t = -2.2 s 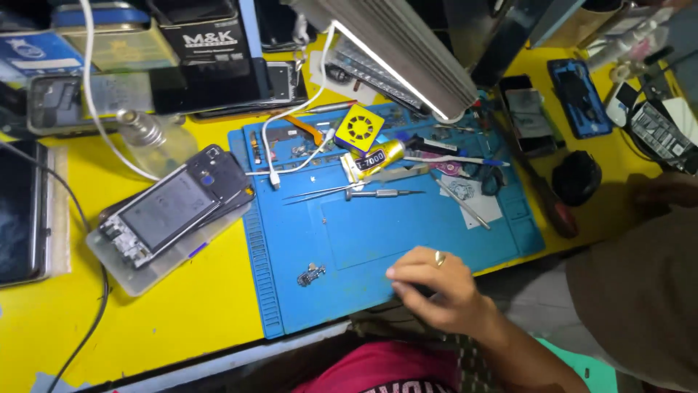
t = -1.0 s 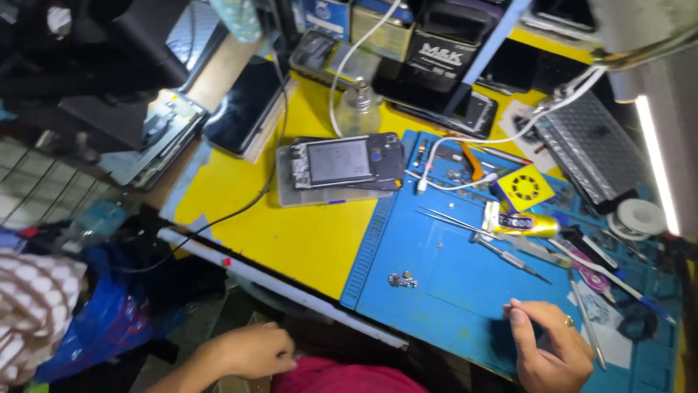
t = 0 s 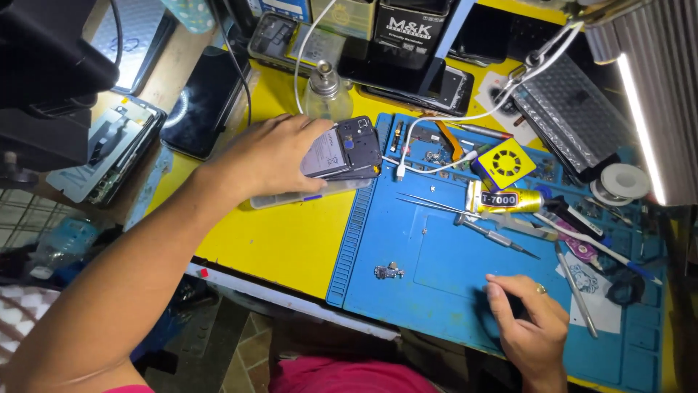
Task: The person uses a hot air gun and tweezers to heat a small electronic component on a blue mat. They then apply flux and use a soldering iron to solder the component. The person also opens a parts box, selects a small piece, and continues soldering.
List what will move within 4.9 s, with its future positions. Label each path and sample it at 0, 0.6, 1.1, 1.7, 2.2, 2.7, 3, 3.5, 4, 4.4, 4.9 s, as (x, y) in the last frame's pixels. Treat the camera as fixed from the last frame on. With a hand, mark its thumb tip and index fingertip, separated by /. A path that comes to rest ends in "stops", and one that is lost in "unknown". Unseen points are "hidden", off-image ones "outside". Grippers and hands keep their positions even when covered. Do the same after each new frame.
opened Infinix phone with back cover: (325, 151) (292, 180) (272, 251) (288, 190) stops
clear plastic parts box: (311, 188) (311, 188) (299, 165) (480, 228) (510, 306) (523, 316) (494, 318) (508, 323) (555, 273) (558, 280) (553, 282)
left hand: (321, 186)/(329, 123) (280, 222)/(294, 155) (265, 294)/(269, 229) (291, 224)/(284, 163) (365, 246)/(361, 192) (470, 353)/(497, 279) (443, 356)/(486, 283) (464, 354)/(488, 285) (506, 250)/(510, 242) (499, 239)/(505, 228) (495, 239)/(500, 226)
right hand: (492, 286)/(491, 280) (410, 217)/(413, 184) (354, 214)/(335, 136) (499, 290)/(533, 221) (527, 378)/(552, 329) (490, 373)/(467, 384) (479, 364)/(458, 385) (497, 381)/(475, 385) (598, 376)/(574, 381) (551, 324)/(555, 319) (535, 316)/(535, 307)

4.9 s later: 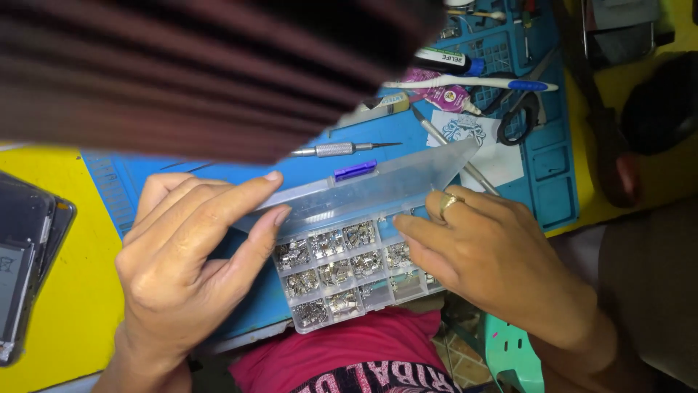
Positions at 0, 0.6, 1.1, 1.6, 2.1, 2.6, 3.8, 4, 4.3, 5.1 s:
clear plastic parts box: (358, 260) (363, 256) (330, 283) (386, 332) (392, 307) outside hidden hidden hidden hidden
tiny silver charging connector: hidden hidden hidden (534, 206) (465, 232) (512, 208) (440, 237) (343, 273) (255, 263) (284, 255)
left hand: (282, 204)/(272, 185) (274, 212)/(262, 214) (284, 214)/(279, 195) (369, 352)/(370, 321) (391, 321)/(386, 292) (386, 360)/(397, 264) (306, 171)/(284, 118) (216, 282)/(203, 275) (198, 307)/(187, 307) outside
right hand: (413, 236)/(406, 228) (407, 230)/(408, 234) (411, 235)/(410, 231) (540, 207)/(533, 208) (477, 234)/(466, 230) (536, 197)/(530, 193) (447, 230)/(447, 230) (364, 277)/(348, 268) (292, 267)/(259, 263) (357, 188)/(352, 180)

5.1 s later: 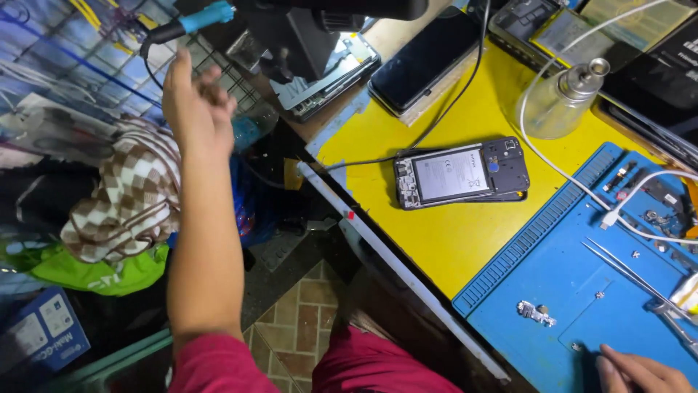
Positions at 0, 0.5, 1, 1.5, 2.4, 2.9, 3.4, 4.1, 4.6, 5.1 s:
small phone circuit board: (536, 313) (536, 313) (536, 313) (536, 313) (536, 313) (536, 313) (536, 313) (536, 313) (532, 323) (528, 326)
blue-handled soldering iron: (218, 13) (198, 24) (508, 323) (563, 352) outside outside outside outside outside outside
left hand: (186, 54)/(191, 51) (161, 43)/(167, 31) outside outside (409, 238)/(413, 235) unknown
right hand: (599, 365)/(596, 354) (610, 373)/(613, 354) outside/(532, 384) (539, 371)/(544, 366) outside outside outside outside outside outside

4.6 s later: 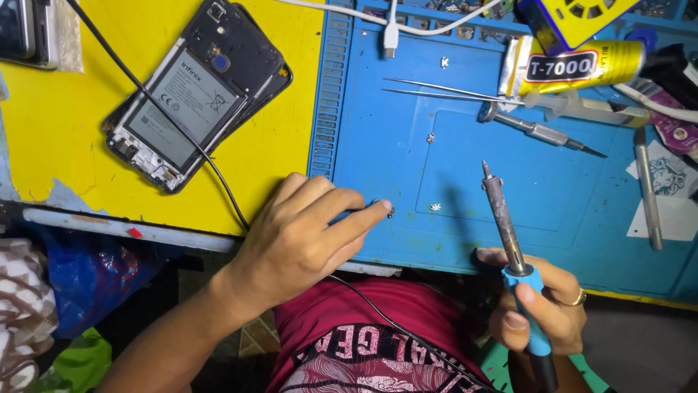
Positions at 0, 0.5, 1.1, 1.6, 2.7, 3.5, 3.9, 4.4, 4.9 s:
small phone circuit board: (382, 209) (378, 217) hidden hidden (357, 220) (362, 219) stops
blue-handled soldering iron: (522, 278) (521, 282) (528, 281) (526, 287) (471, 303) (474, 307) stops
left hand: (372, 219)/(384, 207) (366, 219)/(374, 206) (409, 212)/(395, 220) (437, 202)/(420, 220) (344, 216)/(340, 227) (353, 211)/(350, 217) stops
right hand: (513, 296)/(501, 269) (509, 305)/(519, 280) (524, 312)/(532, 292) (513, 309)/(516, 282) (468, 310)/(456, 295) (463, 307)/(456, 297) stops

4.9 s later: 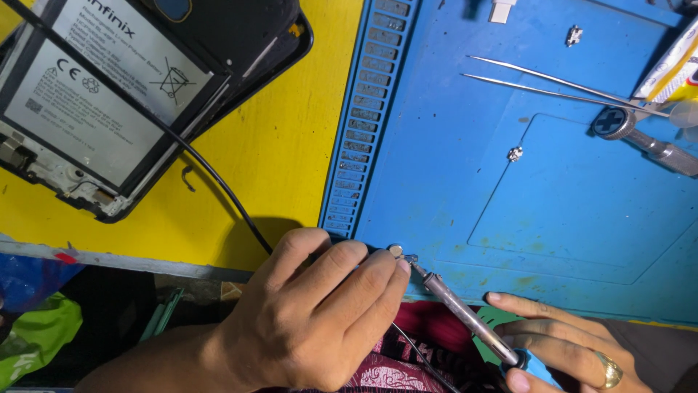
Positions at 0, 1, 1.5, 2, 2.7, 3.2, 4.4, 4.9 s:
left hand: (406, 272)/(398, 271) (403, 269)/(395, 268) (404, 265)/(397, 269) (404, 269)/(395, 268) (402, 273)/(394, 269) (400, 274)/(394, 269) (389, 269)/(381, 285) (386, 271)/(384, 276)

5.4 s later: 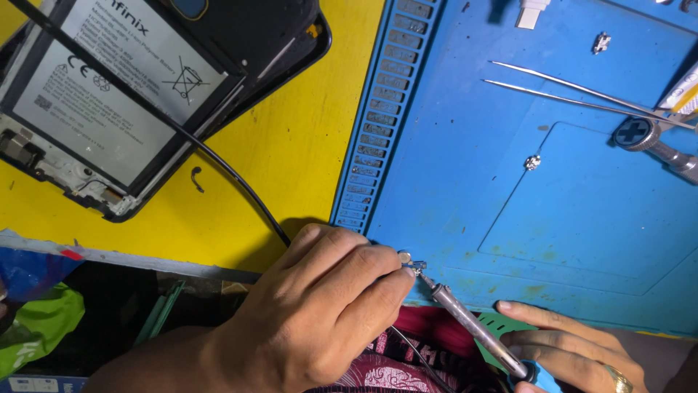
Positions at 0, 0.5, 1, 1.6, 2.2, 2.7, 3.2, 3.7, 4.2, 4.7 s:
blue-handled soldering iron: (532, 376) (533, 375) (532, 377) (532, 377) (533, 378) (542, 380) (549, 371) (550, 369) (549, 368) (534, 369)
left hand: (408, 274)/(401, 276) (406, 271)/(393, 285) (408, 275)/(400, 279) (408, 283)/(400, 282) (408, 279)/(395, 287) (406, 273)/(395, 284) (402, 278)/(395, 282) (394, 281)/(387, 292) (397, 286)/(392, 291) (398, 277)/(388, 291)
right hand: (512, 376)/(500, 352) (518, 377)/(500, 349) (523, 375)/(501, 351) (528, 374)/(500, 350) (528, 376)/(502, 353) (554, 365)/(513, 344) (529, 376)/(511, 344) (534, 372)/(514, 345) (535, 367)/(518, 346) (522, 363)/(509, 343)

